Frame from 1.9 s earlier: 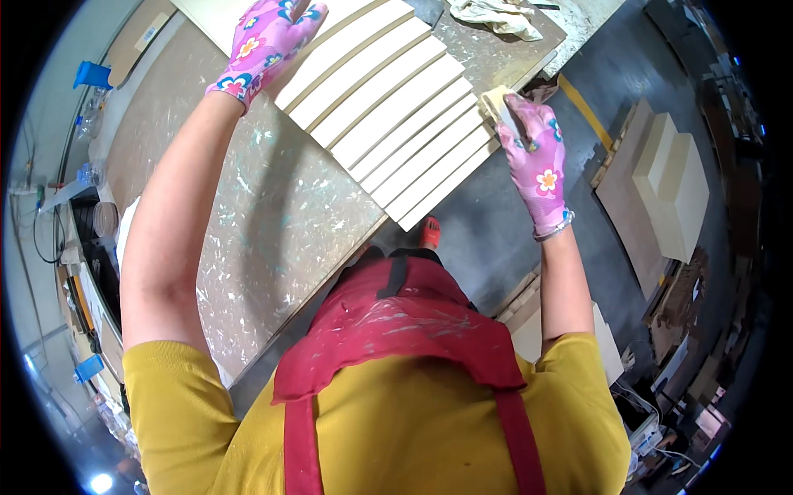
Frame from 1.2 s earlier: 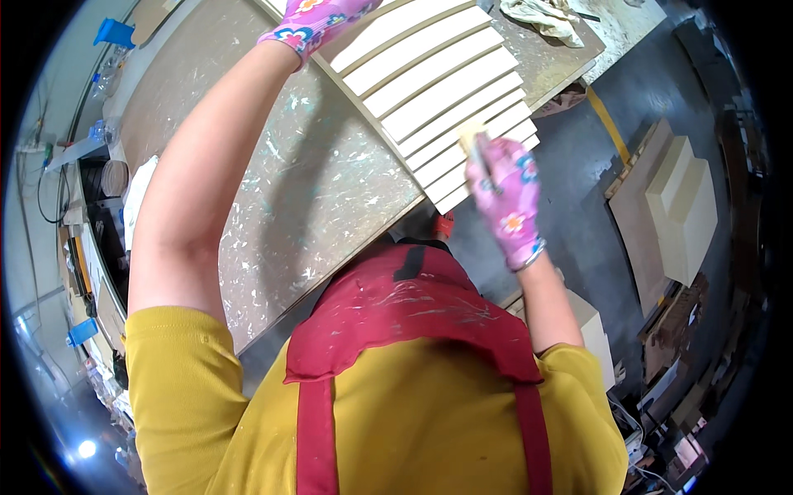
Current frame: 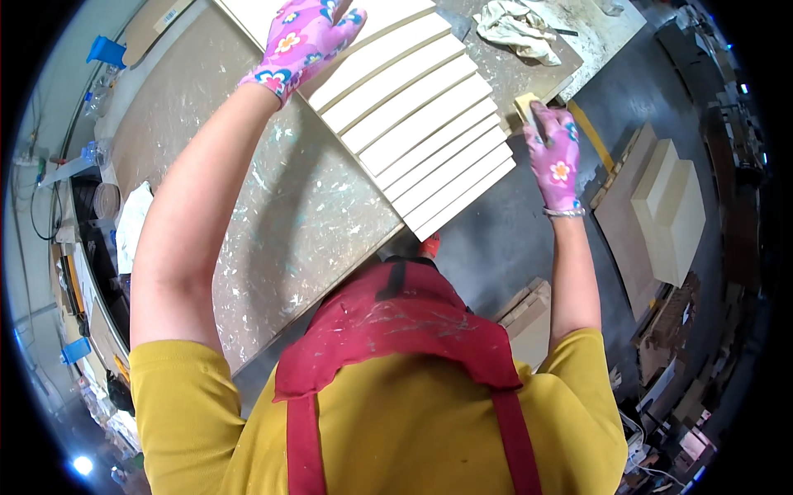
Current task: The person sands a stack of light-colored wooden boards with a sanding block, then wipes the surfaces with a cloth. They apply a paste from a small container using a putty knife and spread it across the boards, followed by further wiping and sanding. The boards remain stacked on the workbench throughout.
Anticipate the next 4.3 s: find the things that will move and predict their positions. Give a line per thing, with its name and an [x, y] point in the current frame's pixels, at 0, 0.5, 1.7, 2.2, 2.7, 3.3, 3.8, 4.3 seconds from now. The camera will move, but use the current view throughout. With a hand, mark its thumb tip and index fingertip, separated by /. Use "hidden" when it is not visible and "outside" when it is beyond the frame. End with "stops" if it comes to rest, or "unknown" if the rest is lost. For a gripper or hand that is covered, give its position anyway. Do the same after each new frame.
small yellow and grey sanding block: [528, 110] [450, 127] [413, 107] [451, 56] [368, 113] [350, 69] [315, 91] [481, 16]
right hand: [527, 126]/[533, 101] [459, 150]/[460, 118] [439, 132]/[426, 98] [461, 84]/[462, 57] [398, 149]/[387, 110] [398, 97]/[387, 62] [386, 112]/[360, 83] [493, 42]/[498, 22]

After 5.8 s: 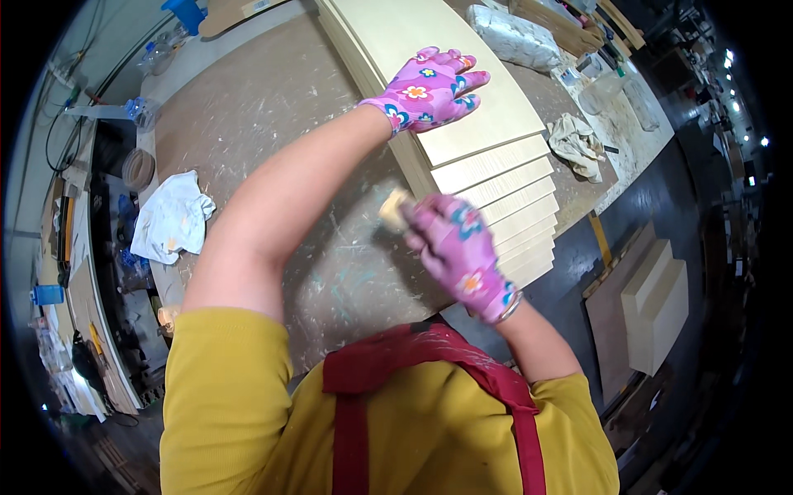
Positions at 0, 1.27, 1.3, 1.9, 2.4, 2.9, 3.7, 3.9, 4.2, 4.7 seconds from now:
small yellow and grey sanding block: [396, 210] [189, 232] [191, 237] [195, 230] [195, 230] [195, 230] [195, 230] [195, 230] hidden hidden
crumpled stained off-white cloth: [576, 145] [576, 145] [576, 145] [576, 145] [567, 129] [433, 121] [478, 174] [531, 158] [491, 161] [546, 185]
left hand: [474, 101]/[482, 75] [271, 377]/[285, 357] [266, 378]/[280, 360] [374, 145]/[382, 125] [433, 67]/[429, 41] [442, 65]/[436, 37] [448, 65]/[440, 37] [456, 63]/[448, 37] [447, 64]/[439, 36] [455, 67]/[445, 39]
right hand: [419, 237]/[408, 202] [205, 236]/[206, 221] [209, 240]/[208, 227] [593, 175]/[599, 156] [561, 147]/[573, 135] [448, 193]/[420, 165] [476, 208]/[469, 192] [489, 180]/[487, 156] [463, 230]/[450, 192] [499, 192]/[501, 181]

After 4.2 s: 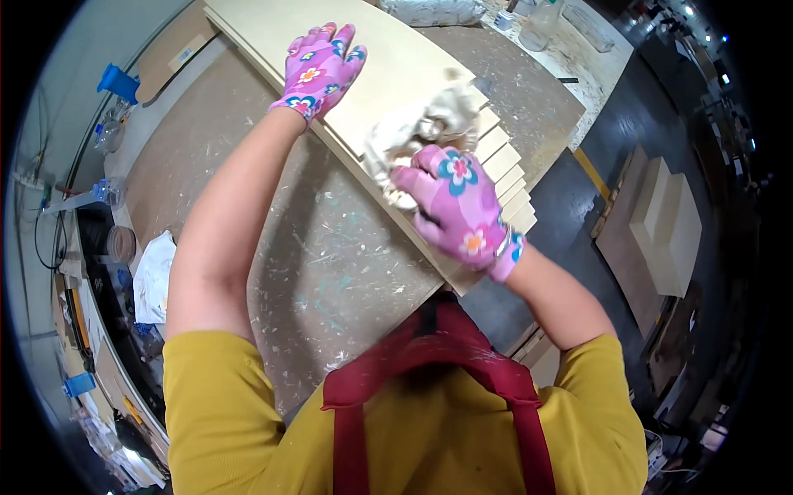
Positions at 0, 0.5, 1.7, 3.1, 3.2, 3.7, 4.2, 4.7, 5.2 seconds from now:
crumpled stained off-white cloth: [419, 134] [491, 138] [504, 203] [507, 187] [509, 214] [493, 247] [505, 258] [522, 236] [517, 247]
right hand: [417, 213]/[391, 178] [449, 162]/[446, 150] [463, 233]/[457, 206] [498, 189]/[500, 174] [451, 225]/[451, 204] [441, 266]/[438, 240] [468, 285]/[466, 259] [475, 249]/[468, 234] [519, 251]/[517, 235]

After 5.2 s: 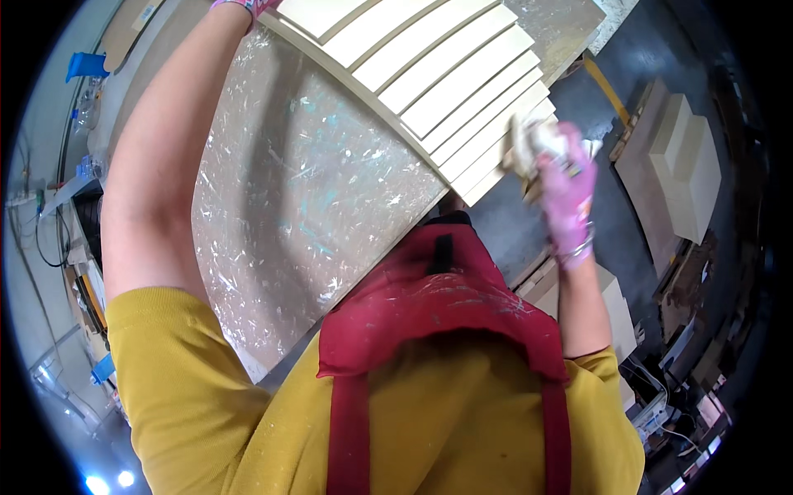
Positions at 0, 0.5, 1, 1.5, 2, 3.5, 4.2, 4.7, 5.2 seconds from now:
crumpled stained off-white cloth: [535, 148] [554, 142] [534, 159] [539, 140] [568, 113] [508, 162] [521, 193] [499, 156] [473, 198]
right hand: [538, 154]/[535, 135] [502, 149]/[496, 126] [480, 177]/[473, 156] [492, 141]/[488, 121] [514, 116]/[512, 99] [461, 175]/[451, 148] [478, 208]/[470, 179] [500, 171]/[492, 137] [482, 214]/[457, 189]

